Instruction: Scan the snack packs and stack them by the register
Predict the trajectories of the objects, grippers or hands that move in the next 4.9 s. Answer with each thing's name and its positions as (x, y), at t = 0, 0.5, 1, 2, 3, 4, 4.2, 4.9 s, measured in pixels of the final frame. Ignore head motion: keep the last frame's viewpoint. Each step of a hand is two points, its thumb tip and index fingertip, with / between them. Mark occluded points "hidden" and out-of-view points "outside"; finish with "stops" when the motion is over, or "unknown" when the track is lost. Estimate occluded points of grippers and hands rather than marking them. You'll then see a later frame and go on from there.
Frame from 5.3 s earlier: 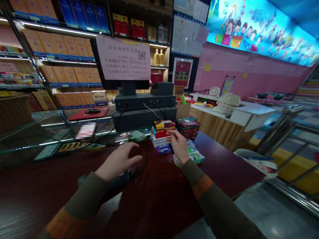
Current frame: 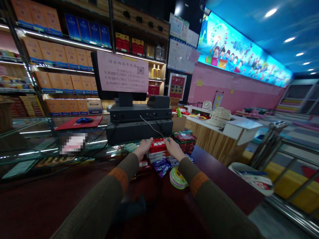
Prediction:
bunch of red snack packets: (159, 145) (147, 151) (137, 170) (177, 162) (172, 165) (164, 168) stops
white and orange Dove chocolate box: (159, 155) (159, 155) (159, 155) (159, 155) (159, 155) (155, 148) (152, 149) (146, 150)
left hand: (155, 137)/(153, 140) (143, 142)/(143, 147) (134, 158)/(132, 160) (170, 156)/(171, 161) (164, 166)/(160, 157) unknown
right hand: (165, 140)/(166, 139) (160, 144)/(155, 147) (153, 160)/(149, 161) (185, 150)/(181, 154) (184, 156)/(178, 155) (165, 149)/(164, 149) (159, 152)/(160, 151) (163, 146)/(163, 144)

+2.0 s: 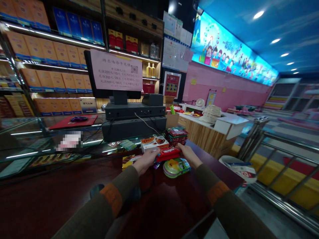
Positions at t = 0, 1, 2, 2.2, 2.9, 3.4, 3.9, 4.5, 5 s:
bunch of red snack packets: (168, 153) (164, 156) (157, 159) stops
white and orange Dove chocolate box: (154, 142) (154, 142) (149, 142) (146, 143) (141, 143) (112, 147) (80, 158) (55, 169) (43, 175)
left hand: (162, 149)/(163, 153) (157, 158)/(154, 150) unknown
right hand: (177, 143)/(174, 147) (176, 149)/(171, 149) (159, 143)/(158, 144) (153, 146)/(154, 146) (157, 141)/(157, 139) (143, 144)/(143, 140) (121, 150)/(119, 146) (110, 150)/(110, 145) (109, 212)/(105, 178)

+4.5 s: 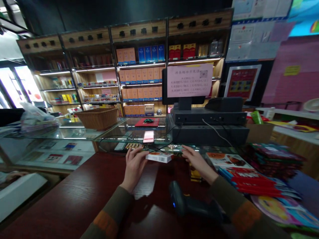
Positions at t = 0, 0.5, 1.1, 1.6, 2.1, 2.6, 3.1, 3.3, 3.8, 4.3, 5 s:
black handheld barcode scanner: (191, 204) (191, 204) (185, 198) (179, 184) (172, 182) (176, 182) (174, 196) (174, 200) (177, 203) stops
white and orange Dove chocolate box: (159, 157) (149, 157) (150, 158) (149, 157) (149, 157) (149, 158) (149, 158) (148, 158) (143, 160) (141, 163) (146, 162)
left hand: (145, 159)/(148, 153) (141, 162)/(143, 158) (142, 164)/(144, 159) (141, 163)/(143, 157) (141, 163)/(143, 156) (141, 163)/(142, 156) (141, 163)/(143, 155) (139, 163)/(143, 155) (129, 163)/(133, 159) (127, 164)/(130, 160) (134, 164)/(138, 156)
right hand: (182, 152)/(180, 147) (192, 213)/(181, 176) (196, 211)/(184, 188) (185, 193)/(178, 182) (179, 191)/(171, 171) (182, 193)/(176, 169) (182, 205)/(171, 179) (183, 209)/(170, 184) (179, 183)/(173, 172) (162, 163)/(159, 154) (161, 167)/(158, 160)

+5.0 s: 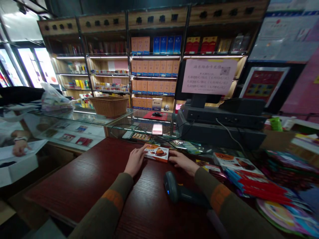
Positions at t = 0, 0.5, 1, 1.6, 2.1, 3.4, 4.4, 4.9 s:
white and orange Dove chocolate box: (156, 152) (155, 152) (145, 151) (140, 150) (141, 150) (133, 147) stops
white and orange Dove chocolate box: (236, 163) (236, 163) (236, 163) (236, 163) (236, 163) (230, 161) (228, 162) (219, 158)
left hand: (143, 153)/(147, 145) (139, 153)/(140, 147) (131, 153)/(130, 146) (125, 153)/(125, 145) (129, 150)/(132, 143) (178, 150)/(181, 150) (220, 160)/(218, 155) unknown
right hand: (169, 159)/(166, 152) (166, 157)/(165, 151) (153, 152)/(153, 149) (150, 147)/(149, 146) (165, 154)/(161, 147) (245, 167)/(233, 157) (243, 165)/(239, 161) (242, 162)/(240, 160)

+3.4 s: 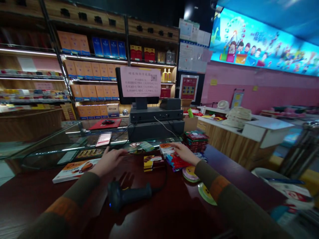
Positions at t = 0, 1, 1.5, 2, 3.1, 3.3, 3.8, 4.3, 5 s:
white and orange Dove chocolate box: (168, 148) (169, 149) (164, 148) (163, 148) (121, 153) (116, 156) (113, 160) (105, 162) (104, 162)
left hand: (122, 156)/(127, 154) (161, 150)/(161, 146) unknown
right hand: (174, 150)/(168, 145) (174, 148)/(174, 146) (174, 147)/(175, 145) (173, 144)/(173, 142) (135, 157)/(135, 154) (130, 160)/(129, 156) (131, 161)/(129, 158) (131, 162)/(127, 155) (129, 204)/(126, 179)

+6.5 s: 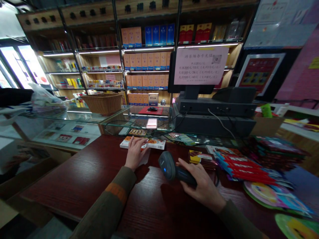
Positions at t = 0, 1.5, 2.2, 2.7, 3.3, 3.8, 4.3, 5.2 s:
black handheld barcode scanner: (176, 171) (174, 183) stops
white and orange Dove chocolate box: (155, 143) (154, 144) (160, 144) (161, 145) (166, 142) (164, 142) (158, 140) (143, 137)
left hand: (148, 147)/(147, 140) (144, 145)/(147, 141) (144, 144)/(146, 140) (147, 145)/(147, 140) (147, 143)/(149, 139) (146, 141)/(148, 143) (141, 145)/(142, 140) (127, 145)/(123, 135)
right hand: (184, 179)/(180, 159) (183, 192)/(172, 171) (183, 149)/(183, 143) (183, 147)/(180, 146) (186, 147)/(183, 144) (184, 146)/(180, 143) (176, 146)/(176, 138) (155, 153)/(159, 135)

